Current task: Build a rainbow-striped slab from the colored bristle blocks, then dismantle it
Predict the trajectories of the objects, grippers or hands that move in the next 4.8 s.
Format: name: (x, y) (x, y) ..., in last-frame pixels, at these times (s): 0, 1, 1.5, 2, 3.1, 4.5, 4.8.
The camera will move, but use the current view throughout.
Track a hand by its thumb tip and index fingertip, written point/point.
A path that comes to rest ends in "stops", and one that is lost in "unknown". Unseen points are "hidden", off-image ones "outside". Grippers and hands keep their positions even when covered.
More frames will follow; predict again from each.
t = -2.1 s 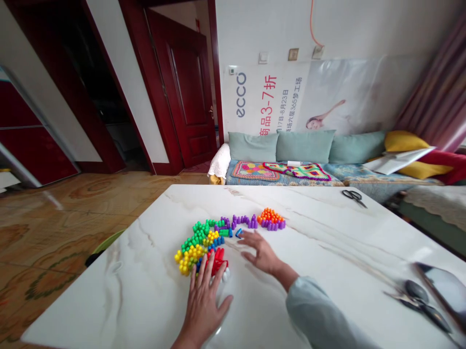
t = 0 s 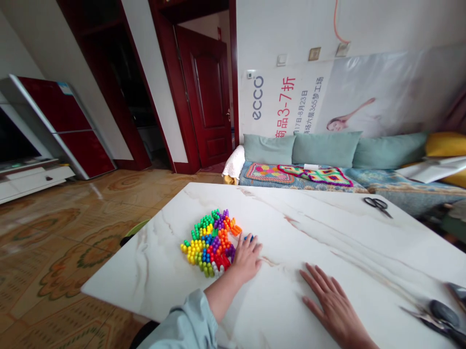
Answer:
pile of colored bristle blocks: (213, 242) (213, 245) (213, 245) (217, 242) (262, 251) (263, 254) (258, 260)
orange three-peg block: hidden hidden hidden hidden (276, 228) (297, 218) (297, 218)
left hand: (262, 258)/(261, 243) (270, 312)/(269, 271) (239, 323)/(245, 303) (197, 230)/(199, 224) (214, 203)/(216, 205) (255, 253)/(254, 232) outside/(243, 280)
right hand: (305, 299)/(301, 271) (305, 298)/(301, 271) (294, 299)/(303, 276) (233, 227)/(235, 220) (279, 230)/(278, 224) (288, 227)/(281, 227) (289, 236)/(288, 229)

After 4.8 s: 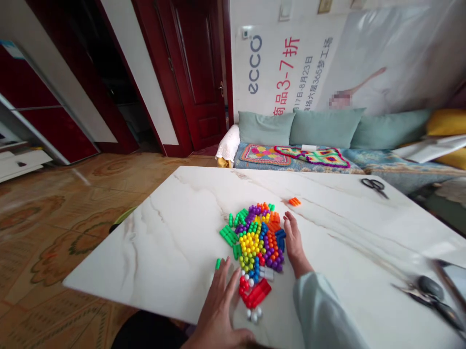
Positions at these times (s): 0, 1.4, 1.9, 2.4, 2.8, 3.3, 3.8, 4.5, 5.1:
pile of colored bristle blocks: (253, 248) (255, 233) (253, 262) (255, 237) (255, 237) (254, 229) (253, 230) (253, 232) (258, 234)
left hand: (251, 341)/(238, 269) (271, 254)/(272, 224) (253, 251)/(252, 214) (251, 299)/(255, 258) (249, 294)/(256, 261) (249, 249)/(257, 236) (263, 283)/(249, 242) (264, 274)/(246, 241) (262, 271)/(247, 240)
right hand: (286, 222)/(285, 214) (265, 230)/(266, 219) (301, 219)/(296, 203) (258, 289)/(254, 256) (256, 285)/(253, 259) (254, 248)/(256, 236) (255, 233)/(258, 214) (262, 232)/(261, 226) (280, 265)/(277, 252)

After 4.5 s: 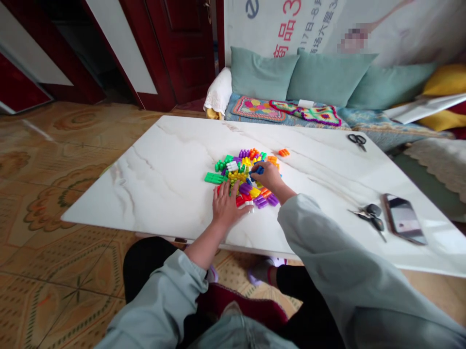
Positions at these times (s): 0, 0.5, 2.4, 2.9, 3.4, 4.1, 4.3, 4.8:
white bristle block: hidden hidden hidden hidden (287, 217) (251, 180) stops
left hand: (252, 206)/(238, 181) (251, 204)/(238, 180) (248, 202)/(241, 183) (249, 202)/(243, 184) (247, 200)/(243, 184) stops
right hand: (253, 175)/(252, 170) (267, 195)/(266, 187) unknown

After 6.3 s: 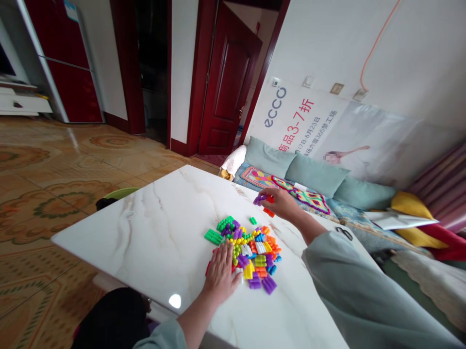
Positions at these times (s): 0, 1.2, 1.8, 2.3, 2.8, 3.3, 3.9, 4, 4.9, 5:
pile of colored bristle blocks: (246, 252) (244, 251) (246, 251) (241, 247) (239, 245) (236, 243) (233, 241) (232, 240) (231, 236) (230, 237)
left hand: (238, 269)/(232, 244) (237, 270)/(235, 245) (238, 270)/(234, 246) (237, 268)/(236, 244) (239, 269)/(237, 245) (235, 264)/(237, 245) (214, 281)/(210, 254) (216, 275)/(212, 250) (226, 264)/(219, 241) (226, 264)/(219, 241)
right hand: (263, 201)/(259, 197) (252, 228)/(251, 224) (275, 240)/(276, 239) (259, 234)/(263, 229) unknown

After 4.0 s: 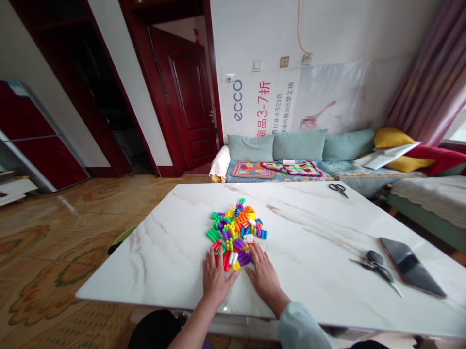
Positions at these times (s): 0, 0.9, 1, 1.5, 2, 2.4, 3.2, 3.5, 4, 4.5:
left hand: (231, 269)/(220, 249) (236, 256)/(224, 239) (237, 256)/(224, 240) (240, 258)/(224, 239) (240, 258)/(224, 239) (240, 257)/(225, 239) (239, 255)/(229, 239) stops
right hand: (249, 267)/(250, 247) (246, 233)/(249, 220) (243, 227)/(245, 215) (240, 241)/(242, 230) (239, 262)/(239, 243) (244, 281)/(242, 258) unknown

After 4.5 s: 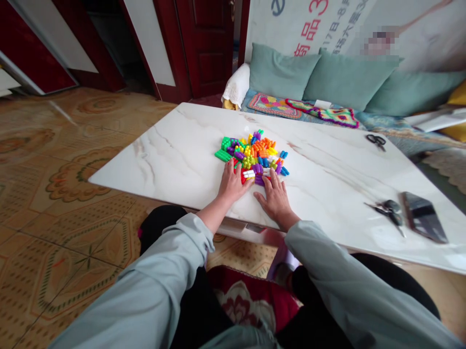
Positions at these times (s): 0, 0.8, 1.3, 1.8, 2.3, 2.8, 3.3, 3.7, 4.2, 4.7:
purple bristle block: hidden hidden hidden hidden (271, 168) (271, 168) (271, 168) (271, 168) (271, 179) (313, 154)
left hand: (253, 180)/(242, 164) (249, 178)/(242, 163) (258, 187)/(253, 165) (259, 186)/(256, 166) (255, 170)/(256, 156) (256, 185)/(252, 161) (247, 164)/(241, 150) (254, 177)/(250, 184) (254, 194)/(256, 194) (255, 195)/(259, 193)
right hand: (255, 193)/(262, 177) (281, 186)/(283, 173) (264, 189)/(269, 168) (264, 187)/(267, 173) (270, 169)/(270, 157) (259, 182)/(259, 166) (270, 163)/(275, 156) (270, 180)/(268, 178) (262, 196)/(261, 185) (306, 165)/(302, 165)

